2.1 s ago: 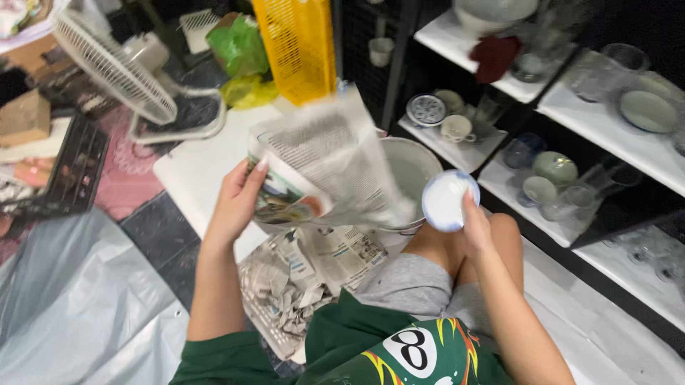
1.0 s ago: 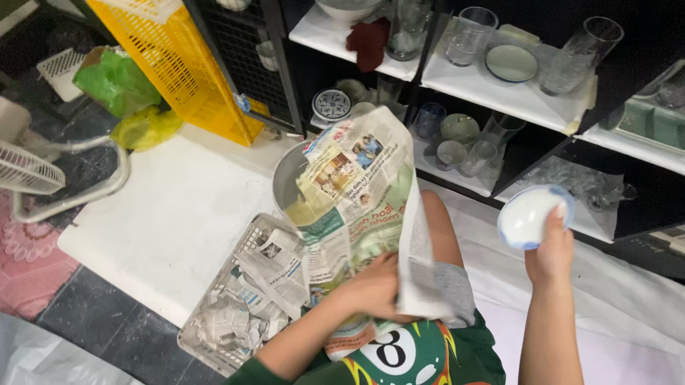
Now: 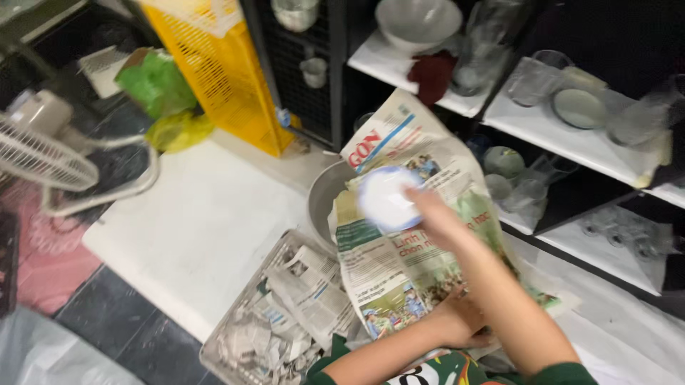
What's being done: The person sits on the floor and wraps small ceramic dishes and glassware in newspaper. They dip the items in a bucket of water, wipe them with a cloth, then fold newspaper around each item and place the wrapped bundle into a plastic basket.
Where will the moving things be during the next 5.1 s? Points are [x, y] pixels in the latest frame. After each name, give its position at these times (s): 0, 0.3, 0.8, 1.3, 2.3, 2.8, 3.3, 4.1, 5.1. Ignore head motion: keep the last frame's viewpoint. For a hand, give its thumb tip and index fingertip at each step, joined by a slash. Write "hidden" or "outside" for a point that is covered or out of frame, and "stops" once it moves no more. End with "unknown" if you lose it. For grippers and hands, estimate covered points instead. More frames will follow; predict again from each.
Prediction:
large newspaper sheet with colour photos: [423, 235] [412, 228] [420, 232] [418, 237] [432, 243] [420, 245] [423, 256] [420, 239] [439, 267]
blue and white saucer: [392, 199] [550, 151] [590, 110] [579, 112] [596, 110] stops
green rectangular divided dish: outside outside outside outside outside outside outside [456, 266] [463, 273]
left hand: [489, 341]/[504, 315] [487, 339]/[502, 317] [489, 333]/[501, 315] [487, 308]/[497, 294] [497, 297]/[508, 271] [503, 302]/[500, 281] [508, 339]/[503, 295] [473, 326]/[488, 300] [440, 296]/[445, 240]
right hand: [410, 190]/[401, 197] [568, 155]/[565, 153] [617, 112]/[623, 107] [605, 120]/[615, 117] outside outside outside [464, 277]/[451, 289] [536, 339]/[532, 330]

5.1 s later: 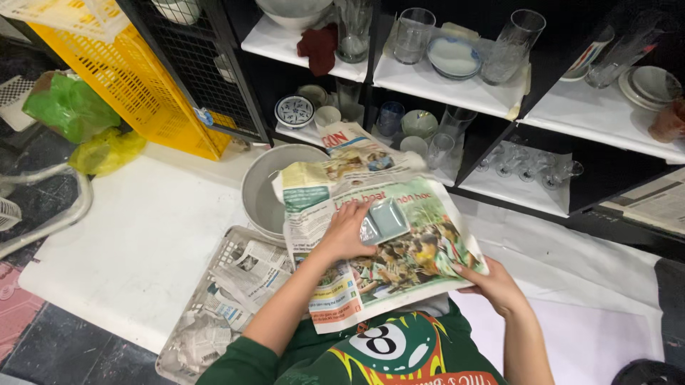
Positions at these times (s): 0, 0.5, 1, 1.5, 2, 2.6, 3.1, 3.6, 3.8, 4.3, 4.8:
large newspaper sheet with colour photos: [369, 225] [382, 236] [373, 239] [376, 222] [389, 210] [376, 209] [381, 209] [380, 211] [378, 215] [375, 208] [381, 218]
green rectangular divided dish: [383, 222] [397, 224] [386, 234] [386, 234] hidden hidden hidden hidden hidden hidden hidden
left hand: [372, 250]/[369, 199] [382, 249]/[387, 206] [348, 235]/[356, 221] [314, 257]/[317, 249] [305, 250]/[308, 247] [309, 235]/[296, 210] [373, 253]/[377, 218] [371, 253]/[372, 235] [373, 230]/[372, 214] [361, 238]/[371, 203] [371, 227]/[368, 214]
right hand: [458, 268]/[458, 262] [491, 254]/[471, 244] [442, 257]/[467, 199] [458, 222]/[455, 215] [472, 238]/[469, 230] [443, 225]/[466, 217] [404, 253]/[386, 221] [404, 255]/[395, 234] [399, 227]/[394, 198] [387, 246]/[379, 203] [385, 228]/[391, 213]

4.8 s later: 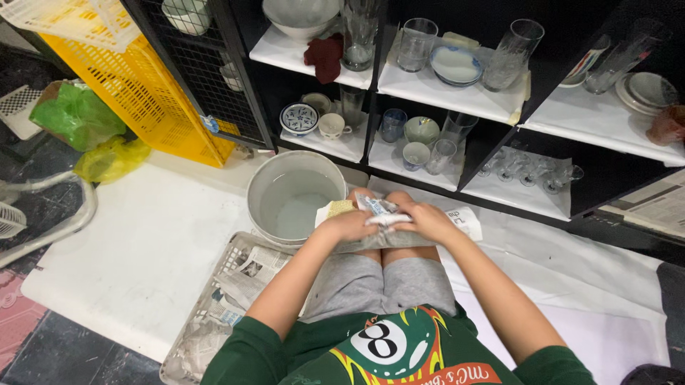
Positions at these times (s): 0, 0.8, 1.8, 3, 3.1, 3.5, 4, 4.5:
large newspaper sheet with colour photos: [387, 222] [381, 215] [384, 211] [371, 210] [370, 218] [345, 222] [322, 228] [324, 227]
torn newspaper sheet with blue headline: [252, 276] [252, 276] [252, 276] [252, 276] [252, 276] [252, 276] [252, 276] [229, 343]
left hand: [377, 231]/[374, 219] [366, 231]/[325, 210] [382, 220]/[373, 184] [358, 222]/[333, 186] [358, 234]/[340, 196] [324, 214]/[332, 215] [291, 248]/[286, 242] [267, 349]/[241, 336]
right hand: [391, 231]/[397, 217] [382, 218]/[392, 201] [383, 209]/[394, 199] [390, 219]/[388, 202] [382, 225]/[379, 207] [334, 211]/[344, 185] [314, 227]/[319, 218] [313, 226]/[322, 220]

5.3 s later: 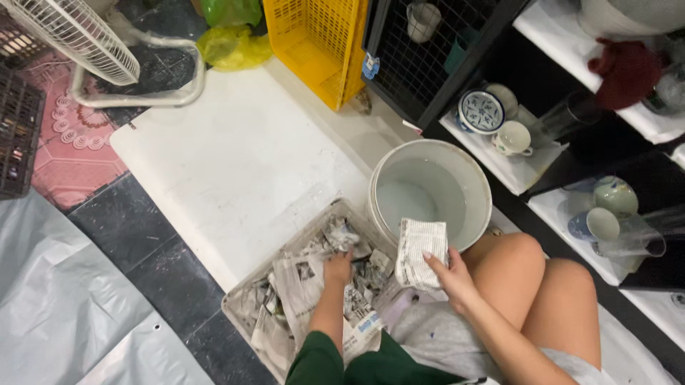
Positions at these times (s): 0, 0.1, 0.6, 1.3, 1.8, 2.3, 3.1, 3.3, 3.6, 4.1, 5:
large newspaper sheet with colour photos: [422, 253] [419, 254] [381, 259] [349, 237] [341, 250] stops
torn newspaper sheet with blue headline: [316, 294] [315, 291] [320, 274] [320, 274] [329, 279] [412, 348] outside outside outside outside [614, 319]
left hand: [350, 266]/[352, 243] [347, 264]/[339, 239] [353, 253]/[375, 255] [349, 233]/[334, 236] [340, 294]/[344, 285] [358, 263]/[361, 255] [605, 366]/[630, 339] [604, 371]/[640, 348] [579, 356]/[612, 354] [646, 341]/[679, 350] [572, 342]/[608, 333]
right hand: [427, 255]/[431, 244] [425, 255]/[430, 244] [388, 263]/[397, 250] [387, 291]/[385, 276] [385, 297]/[383, 277] [399, 297]/[393, 269] [569, 381]/[594, 343] [574, 362]/[571, 347] outside outside/[623, 373] outside

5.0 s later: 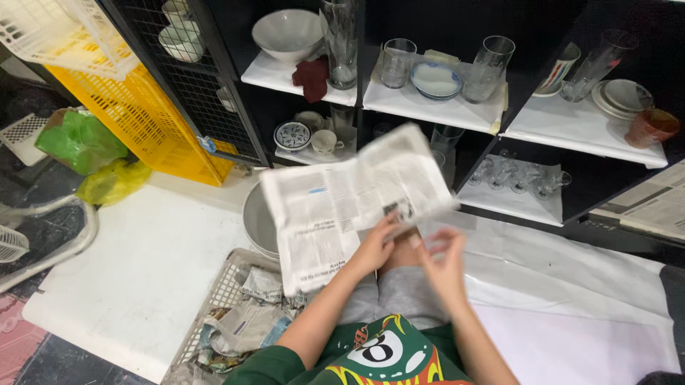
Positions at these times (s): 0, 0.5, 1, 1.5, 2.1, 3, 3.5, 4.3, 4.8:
blue and white saucer: [436, 78] [436, 78] [436, 78] [436, 78] [425, 71] [318, 178] [437, 97] [429, 83] [439, 82]
torn newspaper sheet with blue headline: [353, 209] [380, 246] [363, 256] [369, 253] [363, 249] [359, 252] [367, 241] [364, 246] [365, 249]
left hand: [389, 243]/[402, 223] [430, 303]/[440, 288] [401, 239]/[405, 219] [414, 257]/[423, 240] [422, 271]/[428, 264] [311, 208]/[305, 199] [369, 223]/[361, 202] [369, 241]/[390, 220] [382, 245]/[397, 228]
right hand: [415, 246]/[440, 232] [421, 264]/[411, 236] [417, 252]/[421, 232] [430, 113]/[438, 90] [424, 92]/[422, 81] [334, 181]/[331, 179] [437, 119]/[441, 117] [424, 100]/[420, 91] [390, 75]/[401, 44]

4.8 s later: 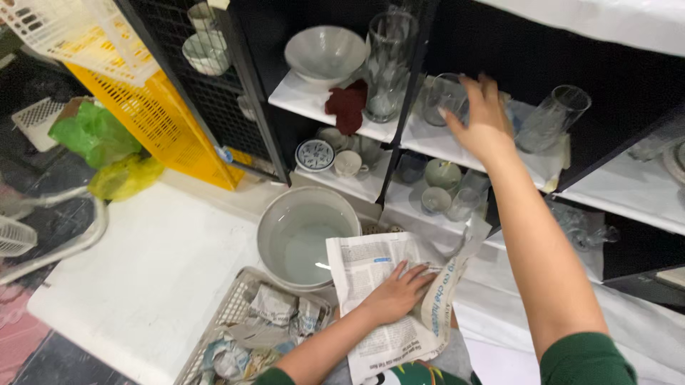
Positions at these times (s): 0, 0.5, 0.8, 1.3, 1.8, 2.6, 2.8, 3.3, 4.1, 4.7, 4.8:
torn newspaper sheet with blue headline: [394, 299] [397, 302] [404, 307] [407, 297] [392, 279] stops
short clear drinking glass: [443, 99] [447, 99] [422, 144] [324, 217] [323, 242] [329, 245] [326, 241] [323, 242] [316, 235] [319, 237] [319, 240]
left hand: [414, 300]/[433, 283] [416, 304]/[430, 288] [427, 317]/[442, 308] [443, 324]/[450, 313] [338, 278]/[341, 275] [320, 242]/[299, 240] [322, 237]/[298, 222] [304, 224]/[324, 234] [318, 234]/[299, 221] [301, 226]/[327, 234] [307, 226]/[329, 240]
right hand: [446, 116]/[463, 83] [438, 112]/[452, 113] [424, 164]/[432, 162] [326, 213]/[331, 218] [322, 230]/[331, 236] [338, 240]/[350, 234] [336, 243]/[340, 240] [336, 239]/[337, 237] [333, 233]/[334, 233] [316, 245]/[325, 219] [316, 249]/[323, 226]

